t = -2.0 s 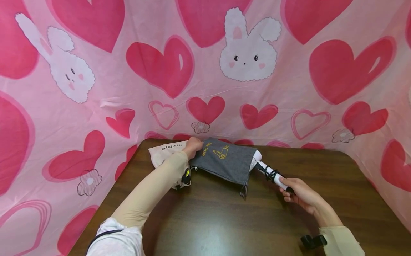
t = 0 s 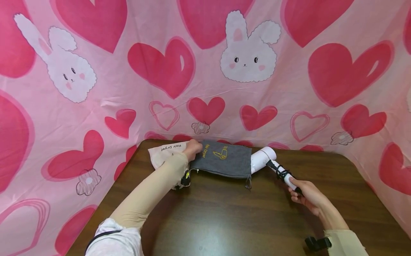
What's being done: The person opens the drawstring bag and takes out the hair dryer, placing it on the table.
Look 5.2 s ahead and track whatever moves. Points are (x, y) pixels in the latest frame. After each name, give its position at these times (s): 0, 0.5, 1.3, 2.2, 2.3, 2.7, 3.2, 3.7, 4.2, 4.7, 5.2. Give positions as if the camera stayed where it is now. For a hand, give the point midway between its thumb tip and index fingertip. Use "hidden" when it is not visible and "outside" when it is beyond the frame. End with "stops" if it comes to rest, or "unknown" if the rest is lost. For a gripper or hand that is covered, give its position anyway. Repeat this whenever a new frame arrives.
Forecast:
gray drawstring bag: (225, 159) (225, 161) (226, 163) (226, 164) (227, 165) (229, 163) (231, 163) (231, 162) (238, 163) (245, 164) (249, 164)
white hair dryer: (271, 164) (275, 162) (280, 161) (285, 159) (285, 158) (284, 158) (283, 159) (282, 157) (279, 158) (275, 156) (274, 157)
left hand: (198, 147) (200, 150) (217, 162) (222, 172) (223, 172) (227, 171) (221, 163) (219, 163) (226, 164) (233, 169) (238, 167)
right hand: (290, 183) (293, 182) (298, 182) (301, 181) (300, 181) (299, 180) (299, 180) (295, 178) (293, 179) (287, 178) (284, 177)

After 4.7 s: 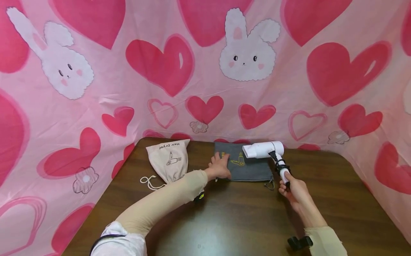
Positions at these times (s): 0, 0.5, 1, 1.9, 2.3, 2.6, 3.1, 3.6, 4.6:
left hand: (232, 168) (237, 166) (241, 165) (238, 167) (237, 168) (237, 168) (236, 169) (236, 167) (212, 168)
right hand: (285, 176) (282, 176) (281, 176) (277, 179) (281, 181) (284, 181) (283, 182) (285, 177) (258, 164)

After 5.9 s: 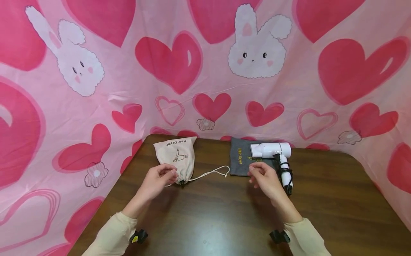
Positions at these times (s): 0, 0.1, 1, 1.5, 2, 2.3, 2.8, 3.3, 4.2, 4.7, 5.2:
left hand: (175, 172) (173, 172) (168, 174) (169, 176) (170, 177) (171, 177) (176, 179) (185, 180) (188, 183) (189, 187) (188, 189)
right hand: (251, 168) (250, 167) (229, 165) (225, 168) (220, 170) (220, 170) (220, 172) (218, 173) (215, 175) (213, 178) (208, 181)

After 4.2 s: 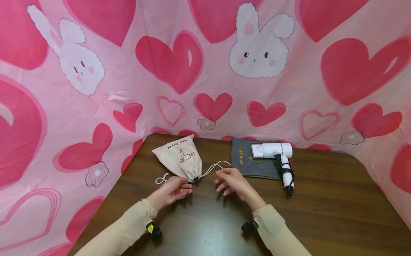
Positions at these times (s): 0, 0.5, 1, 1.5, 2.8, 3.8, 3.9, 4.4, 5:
right hand: (216, 175) (213, 178) (209, 181) (203, 182) stops

